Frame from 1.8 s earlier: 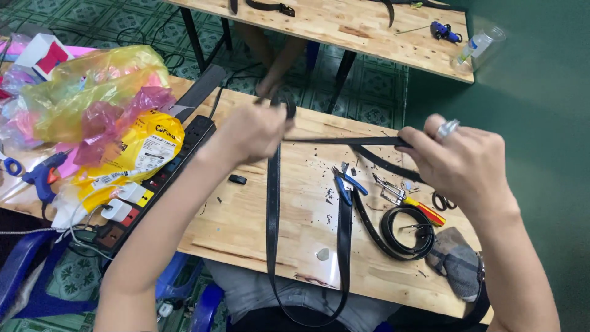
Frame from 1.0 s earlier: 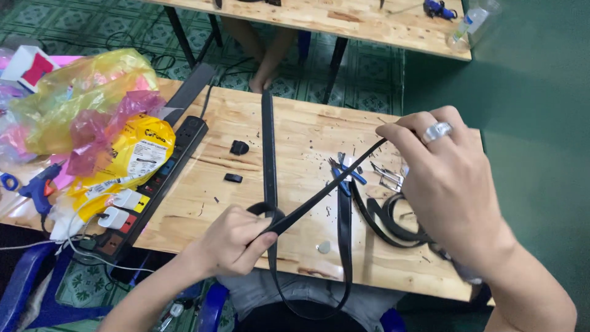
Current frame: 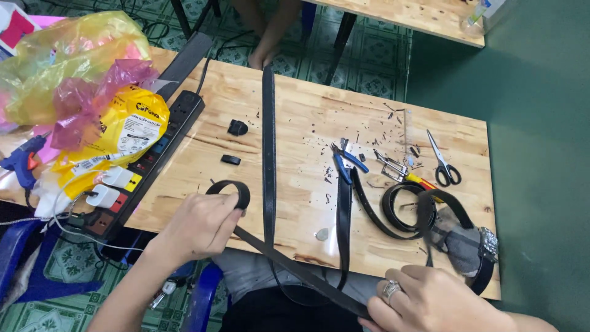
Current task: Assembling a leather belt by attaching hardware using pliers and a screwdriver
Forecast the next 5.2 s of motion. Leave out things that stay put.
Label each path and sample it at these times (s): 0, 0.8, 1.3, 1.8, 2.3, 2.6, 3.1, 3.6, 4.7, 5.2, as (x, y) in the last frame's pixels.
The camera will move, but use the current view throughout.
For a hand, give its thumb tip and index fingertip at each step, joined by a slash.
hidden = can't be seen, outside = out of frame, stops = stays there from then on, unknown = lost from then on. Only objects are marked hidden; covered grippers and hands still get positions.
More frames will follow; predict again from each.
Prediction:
black leather belt: (309, 277) (330, 300) (364, 258) (363, 202) (356, 198) (361, 223) (351, 215) (351, 161) (324, 170) (324, 168)
left hand: (239, 213)/(227, 218) (261, 255)/(264, 254) (294, 276)/(275, 278) (304, 231)/(290, 233) (290, 195)/(280, 197) (307, 263)/(293, 260) (311, 268)/(305, 264) (338, 156)/(322, 173) (322, 158)/(322, 172) (319, 154)/(320, 165)
right hand: (354, 316)/(394, 307) (414, 327)/outside (425, 244)/(457, 244) (410, 174)/(456, 180) (411, 199)/(458, 202) (422, 184)/(459, 185) (371, 163)/(392, 160) (362, 166)/(353, 149) (330, 180)/(338, 176) (331, 179)/(339, 175)

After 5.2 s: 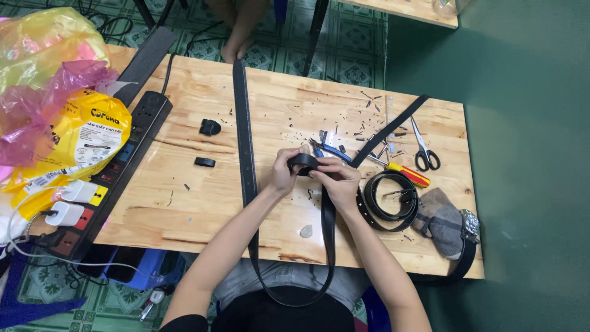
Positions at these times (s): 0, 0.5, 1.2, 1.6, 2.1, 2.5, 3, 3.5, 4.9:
black leather belt: (303, 162) (300, 164) (312, 162) (304, 161) (301, 151) (307, 156) (312, 159) (311, 159) (303, 154)
left hand: (297, 149)/(299, 160) (293, 148)/(293, 162) (310, 168)/(313, 155) (298, 162)/(301, 153) (285, 150)/(290, 139) (295, 156)/(300, 145) (302, 161)/(310, 153) (296, 160)/(300, 143) (284, 151)/(286, 142)
right hand: (311, 173)/(318, 169) (308, 175)/(314, 169) (316, 165)/(313, 168) (311, 165)/(310, 167) (315, 165)/(319, 163) (319, 168)/(326, 162) (318, 170)/(327, 166) (318, 167)/(319, 169) (320, 161)/(326, 163)

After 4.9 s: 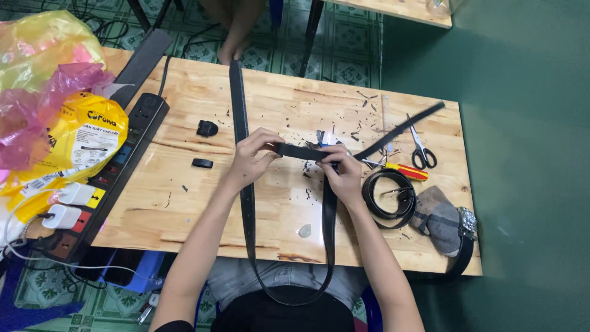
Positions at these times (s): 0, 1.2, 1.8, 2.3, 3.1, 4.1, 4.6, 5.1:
left hand: (282, 149)/(284, 140) (295, 157)/(297, 148) (302, 163)/(298, 156) (308, 169)/(301, 142) (285, 153)/(290, 146) (294, 155)/(293, 146) (300, 160)/(295, 152) (302, 164)/(295, 153)
right hand: (318, 159)/(324, 161) (320, 165)/(328, 162) (323, 164)/(329, 160) (319, 163)/(326, 160) (309, 158)/(308, 162) (321, 161)/(327, 158) stops

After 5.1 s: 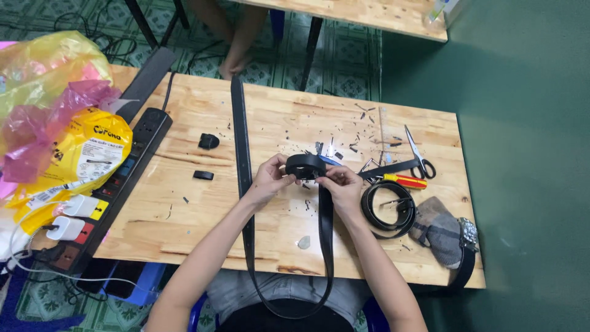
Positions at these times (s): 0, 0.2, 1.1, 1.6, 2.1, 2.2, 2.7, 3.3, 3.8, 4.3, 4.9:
black leather belt: (305, 166) (305, 167) (297, 164) (292, 163) (304, 163) (304, 163) (305, 163) (307, 166) (309, 165) (304, 175) (300, 165)
left hand: (300, 177)/(293, 167) (299, 173)/(296, 155) (282, 169)/(288, 161) (279, 169)/(280, 157) (296, 171)/(297, 159) (294, 171)/(296, 159) (298, 173)/(297, 167) (306, 179)/(301, 172) (310, 181)/(305, 168) (301, 183)/(296, 176) (298, 179)/(289, 185)
right hand: (317, 178)/(328, 174) (311, 178)/(320, 179) (306, 175)/(306, 177) (318, 168)/(319, 168) (320, 174)/(327, 171) (320, 175)/(328, 170) (321, 178)/(330, 171) (323, 178)/(332, 174) (321, 177)/(333, 173) (306, 183)/(302, 186) (302, 184)/(301, 185)

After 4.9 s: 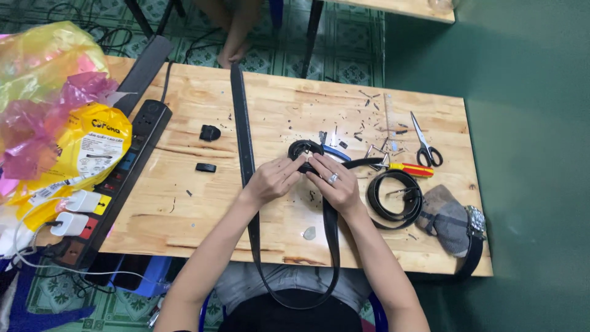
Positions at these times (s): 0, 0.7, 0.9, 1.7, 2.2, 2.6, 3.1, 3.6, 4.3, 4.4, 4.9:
black leather belt: (305, 155) (302, 161) (301, 156) (306, 151) (305, 149) (304, 147) (310, 149) (310, 151) (314, 155) (318, 162) (327, 173)
left hand: (304, 169)/(295, 175) (293, 161)/(293, 148) (290, 157)/(289, 143) (295, 158)/(296, 147) (298, 161)/(293, 149) (298, 158)/(294, 146) (302, 162)/(296, 151) (301, 162)/(297, 152) (305, 167)/(301, 152) (305, 169)/(306, 156) (304, 176)/(315, 168)
right hand: (308, 174)/(307, 175) (316, 166)/(317, 164) (318, 167)/(322, 163) (321, 166)/(329, 161) (323, 162)/(327, 153) (322, 161)/(329, 145) (324, 162)/(327, 148) (323, 163)/(326, 151) (314, 167)/(322, 149) (315, 164)/(324, 148) (319, 165)/(327, 151)

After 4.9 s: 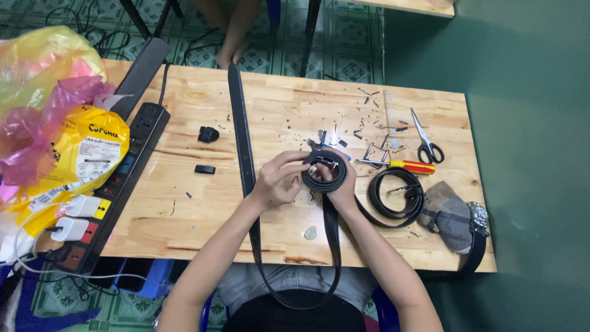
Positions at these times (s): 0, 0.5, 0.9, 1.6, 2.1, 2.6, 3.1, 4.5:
black leather belt: (324, 172) (311, 181) (309, 179) (312, 187) (311, 184) (302, 174) (279, 155) (183, 141)
left hand: (300, 176)/(311, 167) (303, 172)/(306, 157) (300, 171)/(303, 159) (305, 180)/(307, 168) (306, 179)/(308, 162) (297, 166)/(301, 152) (274, 146)/(274, 135) (165, 142)/(163, 138)
right hand: (316, 163)/(324, 149) (306, 173)/(310, 158) (304, 173)/(307, 155) (305, 181)/(308, 167) (303, 182)/(314, 164) (308, 173)/(311, 154) (311, 172)/(310, 160) (302, 175)/(300, 175)

